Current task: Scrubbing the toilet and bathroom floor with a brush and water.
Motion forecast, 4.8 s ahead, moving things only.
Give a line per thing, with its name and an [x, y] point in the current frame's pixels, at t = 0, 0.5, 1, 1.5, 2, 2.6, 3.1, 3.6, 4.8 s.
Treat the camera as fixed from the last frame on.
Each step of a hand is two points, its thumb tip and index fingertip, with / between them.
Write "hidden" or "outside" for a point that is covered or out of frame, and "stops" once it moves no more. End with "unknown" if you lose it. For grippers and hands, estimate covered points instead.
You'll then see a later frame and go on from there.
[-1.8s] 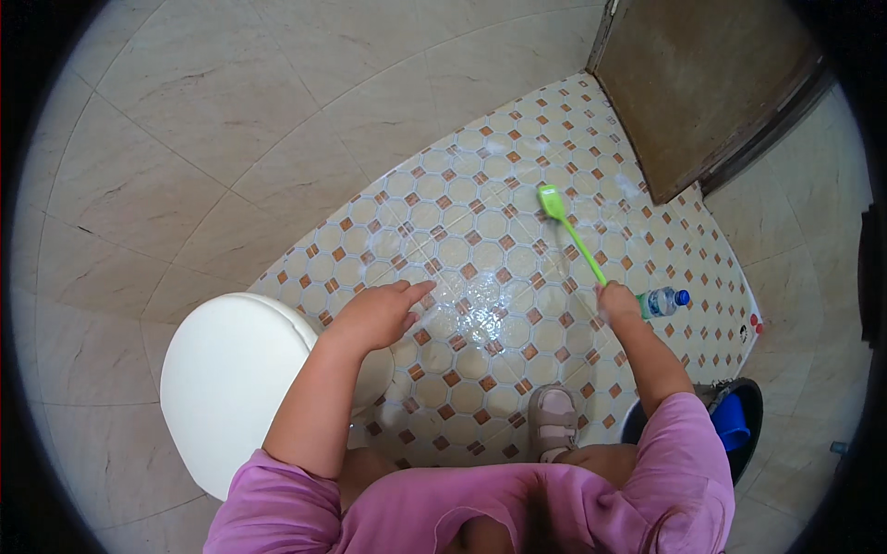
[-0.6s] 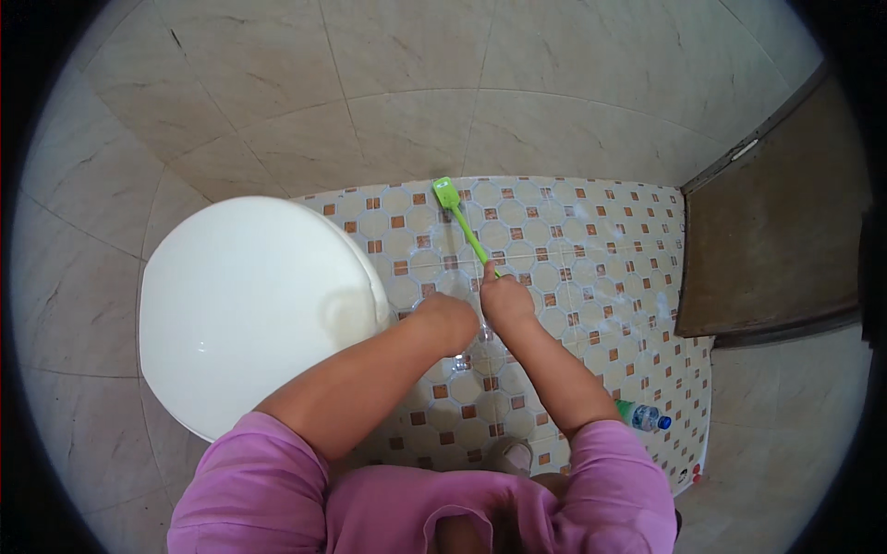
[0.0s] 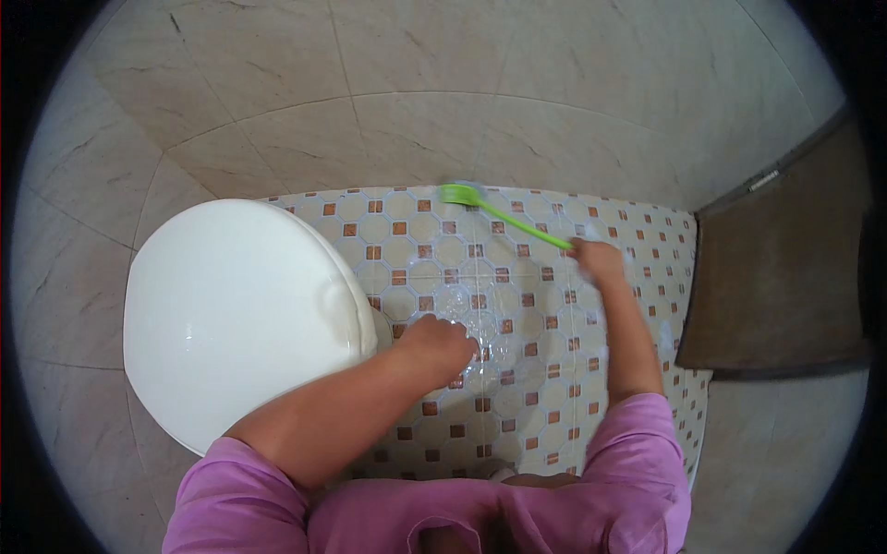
green long-handled scrub brush: [516, 222] [524, 210] [516, 211] [574, 232] [511, 223] [583, 230] [542, 227] [513, 232] [549, 239]
left hand: [454, 357]/[457, 353] [443, 356]/[462, 337] [443, 358]/[464, 333] [459, 349]/[474, 336] [467, 362]/[472, 346] [463, 353]/[461, 339] [472, 353]/[473, 342] [468, 351]/[468, 340] [463, 350]/[469, 334]
right hand: [574, 257]/[577, 249] [580, 234]/[597, 239] [575, 236]/[593, 242] [606, 269]/[614, 283] [505, 246]/[492, 251] [550, 241]/[539, 246] [531, 248]/[517, 252] [486, 250]/[475, 255] [515, 248]/[499, 257]

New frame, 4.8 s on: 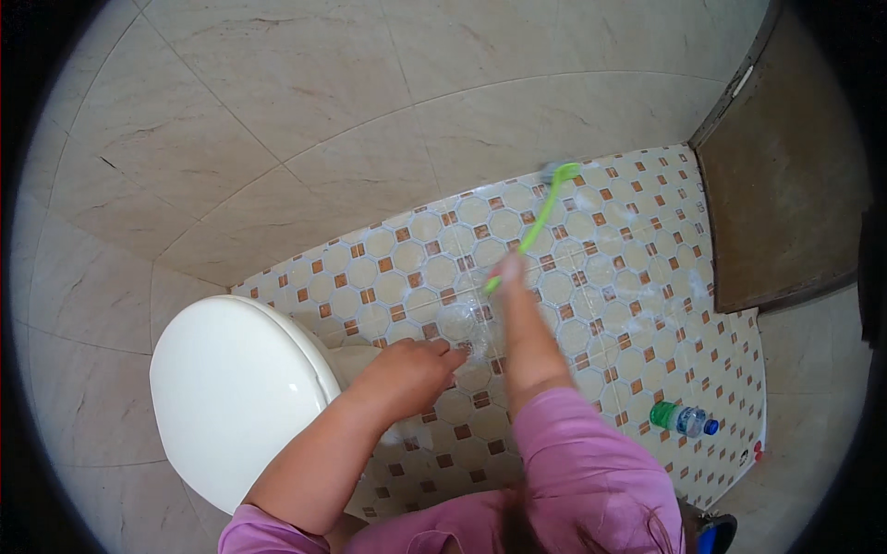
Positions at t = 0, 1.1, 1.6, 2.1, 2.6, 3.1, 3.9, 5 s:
green long-handled scrub brush: [536, 227] [463, 240] [519, 283] [468, 340] [449, 305] [450, 318] [467, 414] [493, 310]
left hand: [449, 381]/[454, 363] [459, 372]/[462, 365] [445, 398]/[447, 384] [365, 400]/[360, 395] [374, 396]/[368, 394] [372, 397]/[365, 393] [365, 390]/[354, 389] [369, 384]/[355, 381]
right hand: [505, 248]/[492, 263] [518, 251]/[534, 247] [541, 339]/[551, 335] [496, 390]/[513, 398] [477, 363]/[500, 374] [471, 385]/[492, 396] [481, 485]/[499, 488] [478, 364]/[468, 395]

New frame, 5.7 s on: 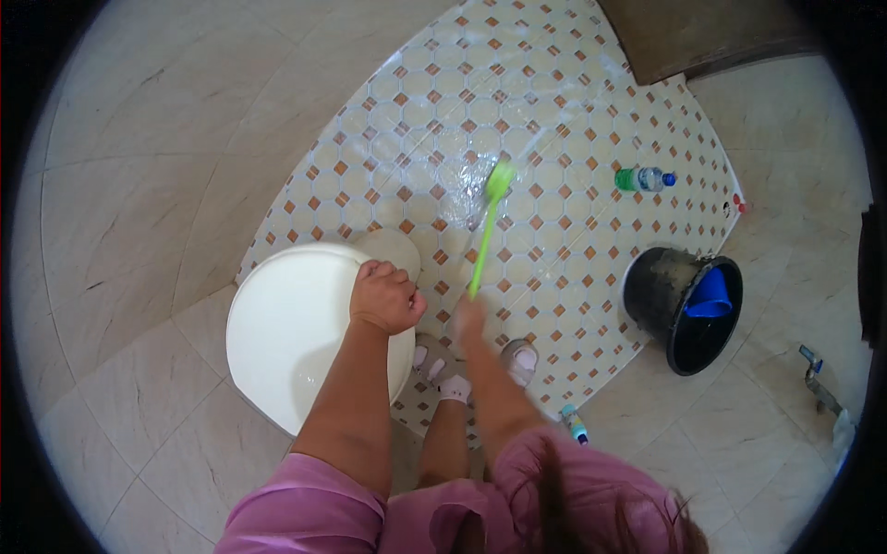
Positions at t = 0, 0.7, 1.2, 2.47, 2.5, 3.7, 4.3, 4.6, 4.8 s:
green long-handled scrub brush: [486, 235] [551, 195] [500, 205] [487, 224] [504, 239] [495, 256] [523, 266] [451, 162] [526, 264]
left hand: [414, 295]/[405, 297] [418, 291]/[410, 298] [421, 289]/[412, 296] [425, 287]/[417, 292] [424, 287]/[417, 292] [424, 285]/[417, 292] [423, 283]/[414, 292] [426, 280]/[416, 289] [418, 284]/[408, 293]
right hand: [466, 289]/[468, 296] [538, 241]/[530, 258] [494, 265]/[505, 275] [518, 257]/[533, 249] [540, 281]/[556, 273] [540, 300]/[553, 294] [566, 315]/[580, 311] [502, 225]/[512, 223] [561, 318]/[571, 311]

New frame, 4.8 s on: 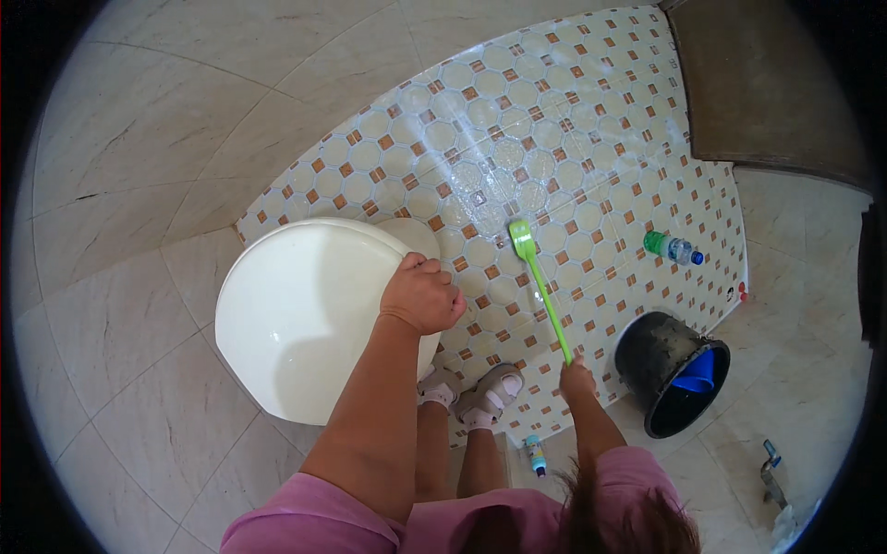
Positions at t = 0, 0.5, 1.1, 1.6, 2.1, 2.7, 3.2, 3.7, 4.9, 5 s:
green long-handled scrub brush: [545, 295] [523, 243] [536, 293] [536, 272] [545, 280] [597, 247] [622, 230] [574, 193] [518, 139] [525, 141]
right hand: [563, 356]/[573, 352] [547, 312]/[561, 309] [533, 347]/[546, 349] [524, 323]/[533, 328] [527, 327]/[539, 334] [576, 289]/[577, 300] [613, 270]/[615, 285] [587, 259]/[594, 263] [552, 206]/[562, 202] [559, 211]/[570, 207]

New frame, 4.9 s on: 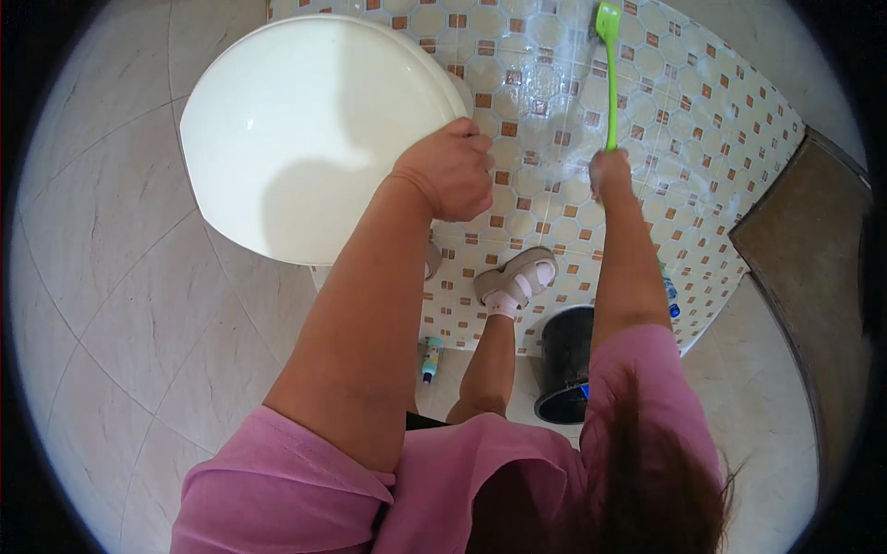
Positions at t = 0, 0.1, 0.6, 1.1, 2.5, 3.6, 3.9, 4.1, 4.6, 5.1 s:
green long-handled scrub brush: [613, 86] [617, 93] [613, 77] [619, 140] [625, 200] [631, 219] [702, 175] [629, 217] [619, 194] [601, 116]
left hand: [483, 188]/[463, 186] [486, 189]/[465, 187] [481, 192]/[463, 188] [485, 182]/[466, 179] [473, 187]/[458, 185] [454, 180]/[441, 182] [458, 178]/[446, 181] [456, 181]/[443, 184] [460, 184]/[447, 188] [462, 184]/[449, 187]
right hand: [596, 163]/[607, 166] [599, 172]/[609, 176] [605, 155]/[610, 163] [602, 215]/[611, 219] [605, 266]/[611, 267] [596, 273]/[604, 275] [657, 217]/[654, 224] [607, 272]/[616, 271] [597, 260]/[609, 256] [595, 179]/[604, 187]

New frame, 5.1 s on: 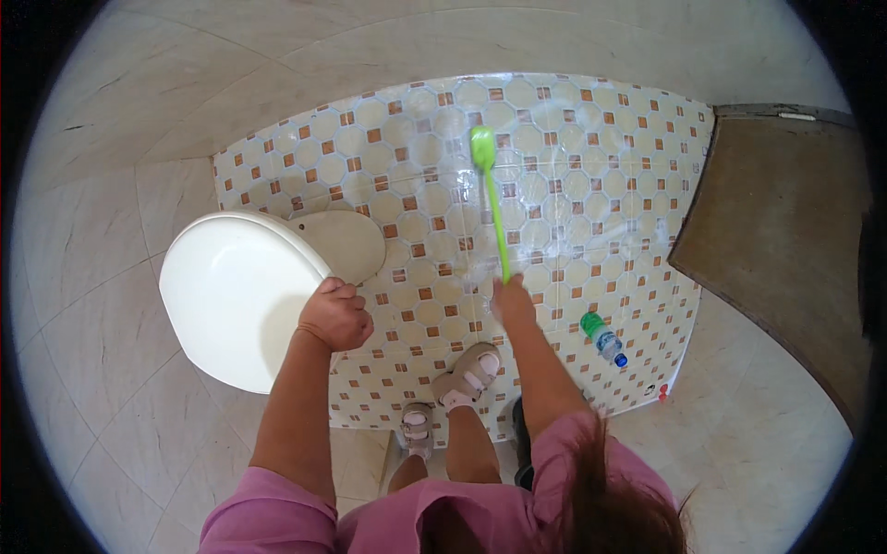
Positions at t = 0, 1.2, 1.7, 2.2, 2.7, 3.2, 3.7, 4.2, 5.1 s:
green long-handled scrub brush: [496, 215] [496, 224] [509, 215] [532, 240] [490, 277] [529, 288] [602, 261] [581, 225] [545, 269]
left hand: [365, 319]/[356, 323] [375, 318]/[364, 320] [370, 314]/[358, 316] [367, 312]/[355, 313] [364, 311]/[351, 313] [361, 311]/[350, 313] [364, 312]/[353, 315] [361, 309]/[349, 313] [369, 296]/[355, 290]
right hand: [502, 275]/[517, 277] [522, 290]/[534, 294] [505, 251]/[491, 264] [522, 304]/[524, 315] [511, 341]/[518, 350] [537, 347]/[542, 357] [577, 298]/[574, 310] [567, 276]/[569, 286] [568, 321]/[575, 328]

